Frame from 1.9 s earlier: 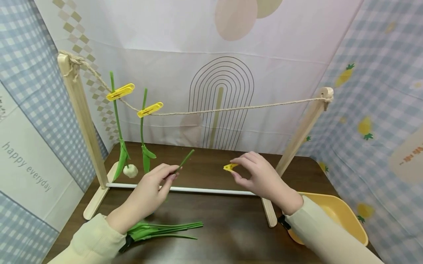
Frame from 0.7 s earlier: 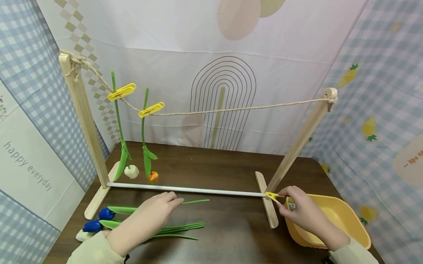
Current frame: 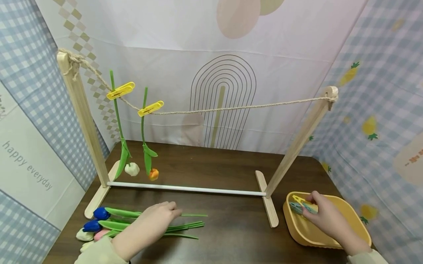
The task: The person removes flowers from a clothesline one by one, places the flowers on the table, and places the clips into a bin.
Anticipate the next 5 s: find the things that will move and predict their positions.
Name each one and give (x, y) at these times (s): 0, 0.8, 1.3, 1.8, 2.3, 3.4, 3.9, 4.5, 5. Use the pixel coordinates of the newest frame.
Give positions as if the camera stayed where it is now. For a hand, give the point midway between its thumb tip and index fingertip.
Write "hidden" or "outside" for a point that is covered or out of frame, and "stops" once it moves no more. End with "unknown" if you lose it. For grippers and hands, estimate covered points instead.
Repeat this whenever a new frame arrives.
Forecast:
yellow clip: (300, 201) (298, 210) (301, 215) (308, 222) stops
left hand: (177, 215) (171, 227) (171, 227) (175, 225) (179, 217) (166, 174) (151, 140) (147, 129) (146, 130)
right hand: (304, 206) (302, 209) (303, 210) (298, 202) (275, 196) (227, 154) (191, 124) (161, 105) (161, 108)

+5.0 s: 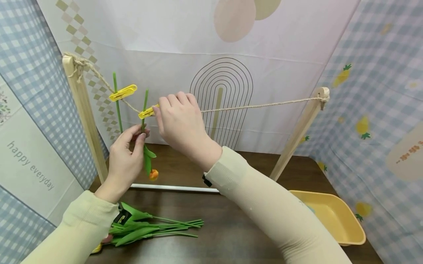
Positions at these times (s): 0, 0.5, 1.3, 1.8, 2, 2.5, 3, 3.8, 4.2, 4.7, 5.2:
orange tulip: (146, 147) (148, 147) (150, 151) (149, 156) (149, 159) (156, 160) (174, 172) (178, 192) (176, 198) (170, 210) (123, 216)
yellow clip: (149, 112) (146, 117) (155, 101) (166, 111) (173, 121) (198, 150) (217, 165) (247, 176) (258, 185) (281, 194) (299, 198)
left hand: (147, 130) (149, 132) (151, 136) (152, 142) (152, 144) (160, 161) (170, 175) (175, 195) (174, 199) (169, 212) (168, 219)
right hand: (161, 109) (157, 115) (168, 103) (179, 115) (183, 125) (204, 151) (222, 167) (249, 177) (261, 185) (282, 192) (299, 196)

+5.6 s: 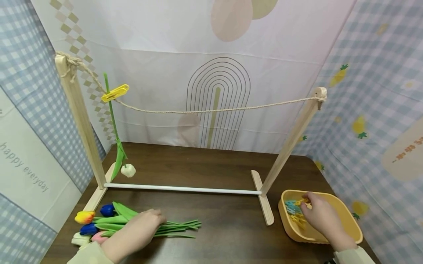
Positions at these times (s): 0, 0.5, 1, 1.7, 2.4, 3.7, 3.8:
yellow clip: (301, 202) (300, 205) (295, 211) hidden hidden hidden hidden
left hand: (161, 225) (162, 226) (166, 229) (162, 208) (128, 154) (116, 120) (115, 121)
right hand: (302, 200) (300, 203) (301, 203) (269, 192) (194, 154) (121, 93) (122, 98)

